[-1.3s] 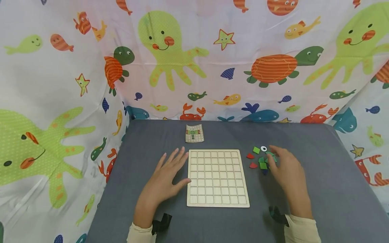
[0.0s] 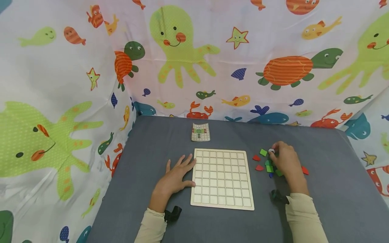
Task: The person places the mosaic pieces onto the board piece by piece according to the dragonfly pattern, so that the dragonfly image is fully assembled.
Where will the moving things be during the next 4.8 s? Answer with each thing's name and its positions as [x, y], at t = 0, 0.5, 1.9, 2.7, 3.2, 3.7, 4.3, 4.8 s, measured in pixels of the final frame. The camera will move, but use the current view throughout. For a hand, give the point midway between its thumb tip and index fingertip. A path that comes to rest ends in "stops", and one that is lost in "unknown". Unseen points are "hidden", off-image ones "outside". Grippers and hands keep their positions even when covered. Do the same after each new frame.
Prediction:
white round eye piece: [271, 151] [263, 147] [219, 157] [213, 160] stops
right hand: [272, 151] [264, 146] [222, 155] [218, 159] [216, 159] [215, 160] [222, 154] [245, 149]

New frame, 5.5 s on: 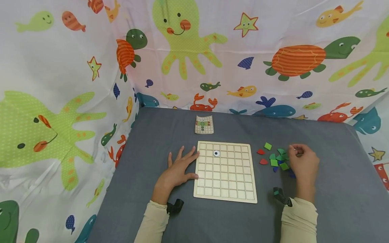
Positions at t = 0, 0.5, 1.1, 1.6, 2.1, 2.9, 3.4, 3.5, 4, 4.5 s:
white round eye piece: [293, 151] [293, 151] [294, 151] [294, 153] [287, 149] [251, 148] [235, 149] [232, 150] [224, 153] [223, 153]
right hand: [291, 146] [298, 149] [294, 151] [294, 150] [290, 149] [255, 149] [240, 150] [238, 150] [230, 152] [228, 153]

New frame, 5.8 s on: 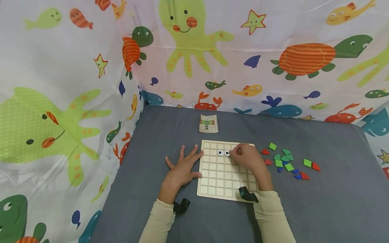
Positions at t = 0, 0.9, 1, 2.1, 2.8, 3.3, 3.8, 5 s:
right hand: [232, 153] [230, 152] [231, 152] [260, 149] [284, 151] [281, 153] [277, 156] [272, 156]

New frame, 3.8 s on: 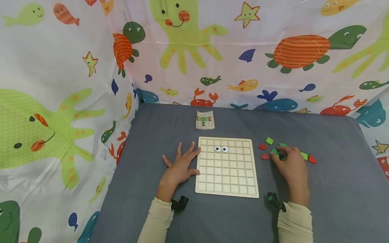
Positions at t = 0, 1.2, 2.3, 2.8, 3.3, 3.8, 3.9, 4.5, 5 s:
green quarter-circle piece: [274, 151] [270, 151] [224, 156] [218, 156] stops
right hand: [274, 151] [269, 151] [224, 156] [219, 157] [220, 157] [219, 156] [219, 155] [221, 156] [224, 155]

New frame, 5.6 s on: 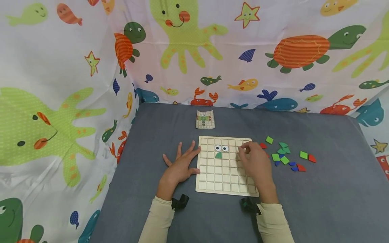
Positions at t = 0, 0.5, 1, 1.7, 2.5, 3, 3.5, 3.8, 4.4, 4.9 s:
green quarter-circle piece: [283, 144] [283, 144] [283, 144] [283, 144] [281, 145] [279, 147] [260, 148] [251, 148] [233, 152] [228, 155]
right hand: [241, 149] [262, 147] [282, 143] [285, 146] [284, 146] [282, 147] [264, 148] [255, 148] [237, 152] [231, 154]

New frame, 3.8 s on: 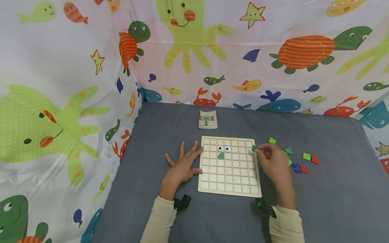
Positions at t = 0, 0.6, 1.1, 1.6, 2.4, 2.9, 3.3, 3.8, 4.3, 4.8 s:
green quarter-circle piece: [254, 148] [237, 152] [231, 155] [228, 156] stops
right hand: [258, 149] [240, 152] [234, 154] [231, 155] [230, 155] [230, 156] [230, 156] [230, 157] [230, 159] [231, 161]

